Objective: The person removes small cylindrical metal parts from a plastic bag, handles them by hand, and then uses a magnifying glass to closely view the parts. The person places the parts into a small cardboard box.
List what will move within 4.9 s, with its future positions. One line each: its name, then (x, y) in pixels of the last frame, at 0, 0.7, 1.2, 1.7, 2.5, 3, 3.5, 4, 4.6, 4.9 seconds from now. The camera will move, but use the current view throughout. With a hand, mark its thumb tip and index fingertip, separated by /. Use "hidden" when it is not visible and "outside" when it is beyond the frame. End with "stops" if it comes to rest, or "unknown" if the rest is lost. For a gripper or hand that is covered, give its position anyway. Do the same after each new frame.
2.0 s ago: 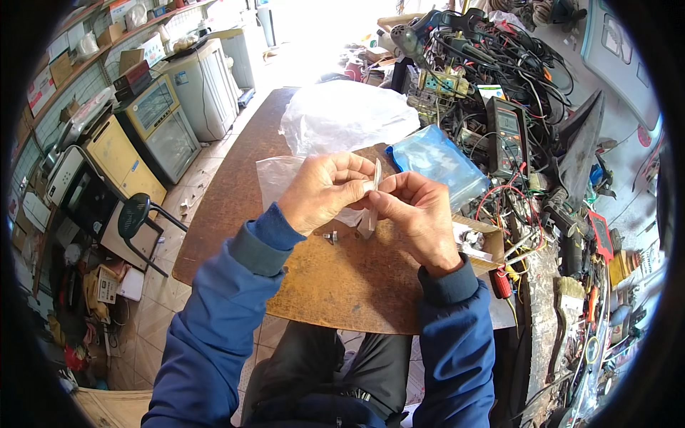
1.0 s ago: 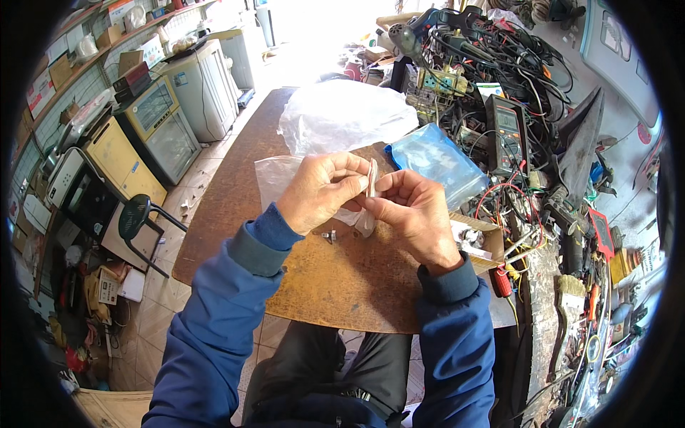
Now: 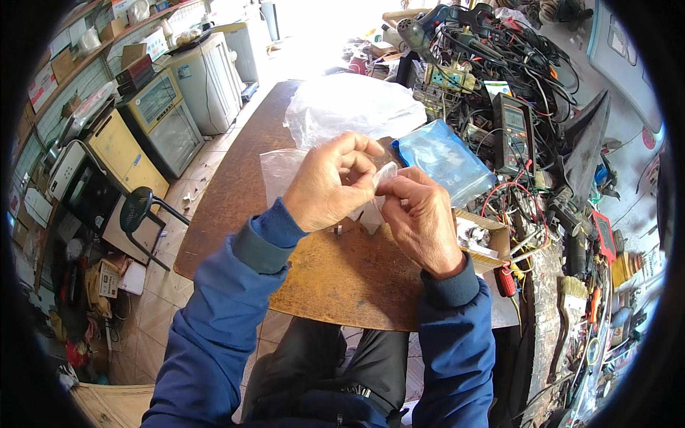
small clear zip bag with red seal: (376, 199) (401, 190) (409, 177) (412, 183) (407, 180) (395, 181) (382, 202) (375, 211) stops
small cylindrical metal part: hidden hidden hidden hidden hidden hidden (429, 158) (392, 170) (391, 172) (387, 176)
left hand: (375, 180)/(378, 156) (364, 180)/(368, 177) (378, 171)/(383, 168) (380, 177)/(383, 175) (374, 165)/(373, 163) (361, 180)/(361, 183) (360, 207)/(353, 201) (384, 174)/(385, 173) (387, 186)/(389, 165) (385, 184)/(388, 166)
right hand: (388, 197)/(380, 193) (410, 190)/(396, 180) (407, 173)/(401, 172) (405, 180)/(396, 179) (406, 181)/(397, 182) (423, 168)/(424, 161) (442, 157)/(437, 161) (405, 177)/(400, 175) (401, 177)/(401, 168) (395, 179)/(392, 168)

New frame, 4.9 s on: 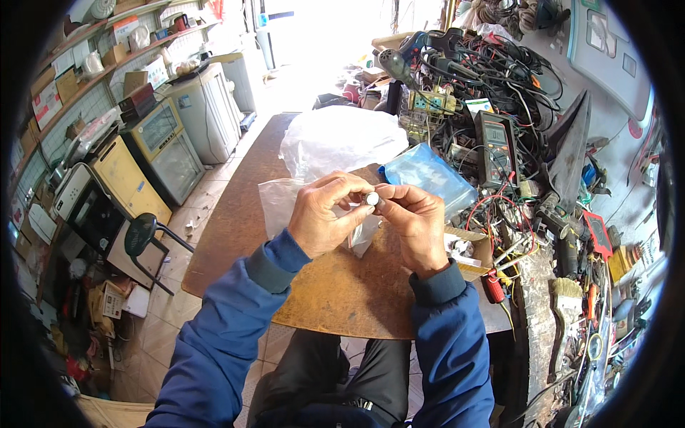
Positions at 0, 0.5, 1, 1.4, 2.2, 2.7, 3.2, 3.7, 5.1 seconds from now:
left hand: (369, 206)/(371, 190) (366, 204)/(366, 185) (365, 204)/(367, 185) (363, 201)/(369, 181) (363, 200)/(374, 179) (361, 201)/(361, 181) (360, 202)/(370, 175) (361, 202)/(365, 181) (360, 202)/(362, 186)

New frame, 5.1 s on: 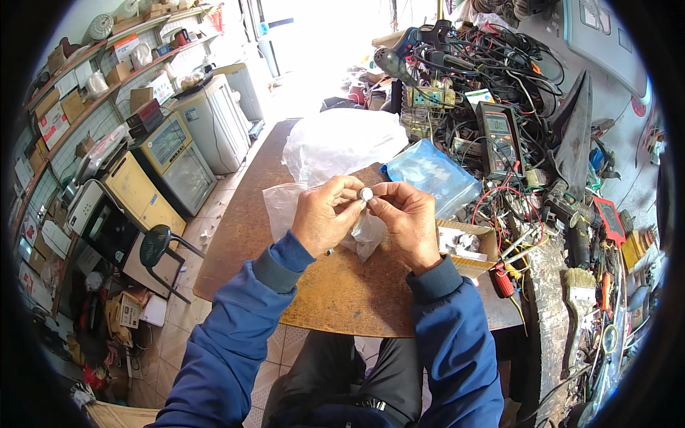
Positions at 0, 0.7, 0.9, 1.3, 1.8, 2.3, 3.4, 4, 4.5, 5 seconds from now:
small cylindrical metal part: (365, 194) (369, 192) (367, 195) (365, 195) (363, 197) (363, 197) (379, 195) (389, 187) (395, 181) (386, 185)
left hand: (362, 202)/(362, 186) (361, 202)/(367, 181) (362, 199)/(369, 182) (357, 193)/(363, 186) (356, 191)/(364, 186) (356, 191)/(365, 187) (365, 197)/(373, 179) (373, 210)/(373, 220) (378, 210)/(374, 224) (384, 222)/(379, 233)
right hand: (370, 199)/(370, 193) (370, 198)/(371, 188) (367, 201)/(369, 189) (365, 203)/(368, 192) (363, 204)/(365, 194) (361, 204)/(365, 195) (378, 197)/(385, 188) (384, 195)/(396, 187) (393, 187)/(402, 183) (387, 189)/(396, 183)

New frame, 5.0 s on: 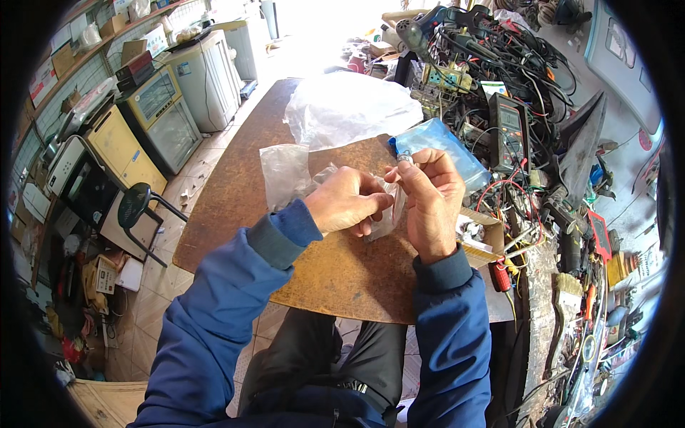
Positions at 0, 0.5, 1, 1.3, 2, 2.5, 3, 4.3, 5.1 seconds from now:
small clear zip bag with red seal: (387, 211) (389, 214) (383, 211) (385, 213) (386, 202) (373, 201) (374, 187) (380, 179) (382, 198)
small cylindrical metal part: (405, 159) (405, 157) (399, 167) (398, 169) (410, 167) (395, 193) hidden hidden hidden
left hand: (394, 198)/(385, 210) (396, 197)/(390, 212) (385, 187)/(381, 203) (386, 189)/(379, 203) (380, 175)/(376, 186) (373, 175)/(370, 183) (361, 162)/(358, 171) (373, 159)/(371, 169) (382, 174)/(383, 167)
right hand: (405, 164)/(415, 159) (405, 163)/(415, 158) (397, 174)/(407, 167) (396, 176)/(405, 169) (406, 176)/(409, 158) (386, 189)/(391, 177) (385, 195)/(391, 192) (392, 182)/(414, 132) (397, 169)/(391, 166)

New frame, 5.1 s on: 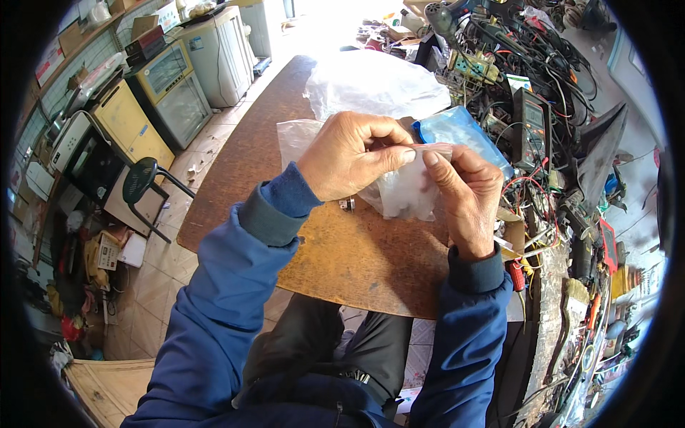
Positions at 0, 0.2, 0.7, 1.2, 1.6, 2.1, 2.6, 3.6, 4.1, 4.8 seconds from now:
small clear zip bag with red seal: (410, 184) (413, 186) (470, 156) (489, 166) (484, 168) (451, 155) (365, 150) (380, 127) stops
crumpled clear plastic bag: (371, 197) (371, 197) (371, 197) (371, 197) (408, 176) (327, 128) (328, 127) (305, 112) stops
small cylindrical metal part: hidden hidden hidden hidden hidden hidden hidden (378, 182) (378, 180) (386, 167)
small cylindrical metal part: hidden hidden hidden hidden hidden hidden hidden hidden (435, 155) (409, 168)
pile of small metal parts: hidden hidden hidden hidden hidden (390, 178) (390, 178) (418, 164) (431, 162) (431, 162)
left hand: (412, 158)/(413, 152) (414, 158)/(413, 154) (371, 123)/(361, 116) (396, 210)/(401, 167) (380, 199)/(382, 189) (314, 85)/(317, 93) (320, 87)/(316, 83) (352, 128)/(357, 112) (381, 181)/(388, 167) (381, 144)/(395, 144)
right hand: (429, 155)/(422, 151) (437, 151)/(428, 151) (503, 137)/(491, 131) (497, 137)/(486, 133) (490, 138)/(479, 135) (461, 119)/(449, 126) (412, 140)/(415, 127) (430, 163)/(434, 166) (443, 154)/(447, 152) (413, 172)/(409, 164)

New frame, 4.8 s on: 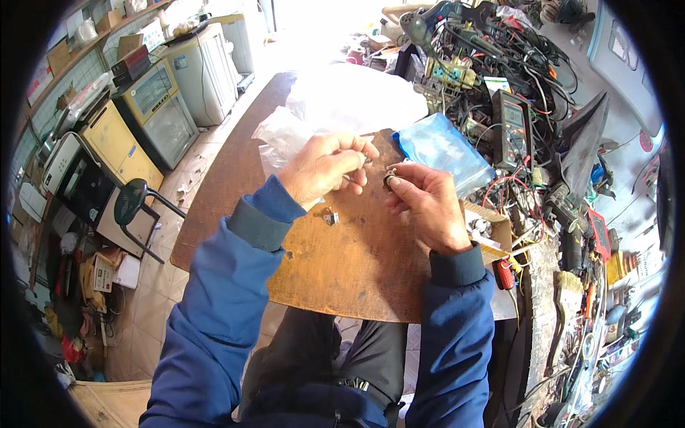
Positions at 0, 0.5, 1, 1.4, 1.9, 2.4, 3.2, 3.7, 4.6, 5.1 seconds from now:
small cylindrical metal part: (331, 218) (331, 218) (331, 218) (331, 218) (331, 218) (333, 216) (367, 170) stops
small cylindrical metal part: (368, 180) (373, 170) (368, 168) (363, 167) (355, 166) (350, 169) (343, 175) (347, 177) hidden hidden
left hand: (361, 157)/(375, 156) (373, 177)/(384, 162) (377, 182)/(388, 164) (371, 179)/(381, 166) (369, 177)/(372, 166) (331, 230)/(323, 205) (366, 180)/(369, 160) (369, 184)/(377, 165) (361, 169)/(371, 159) (361, 167)/(365, 166)
right hand: (394, 183)/(391, 175) (397, 173)/(394, 175) (392, 174)/(382, 161) (392, 175)/(380, 163) (387, 173)/(380, 169) (399, 168)/(394, 170) (379, 174)/(375, 180) (382, 176)/(377, 183) (372, 179)/(372, 187) (374, 181)/(373, 188)

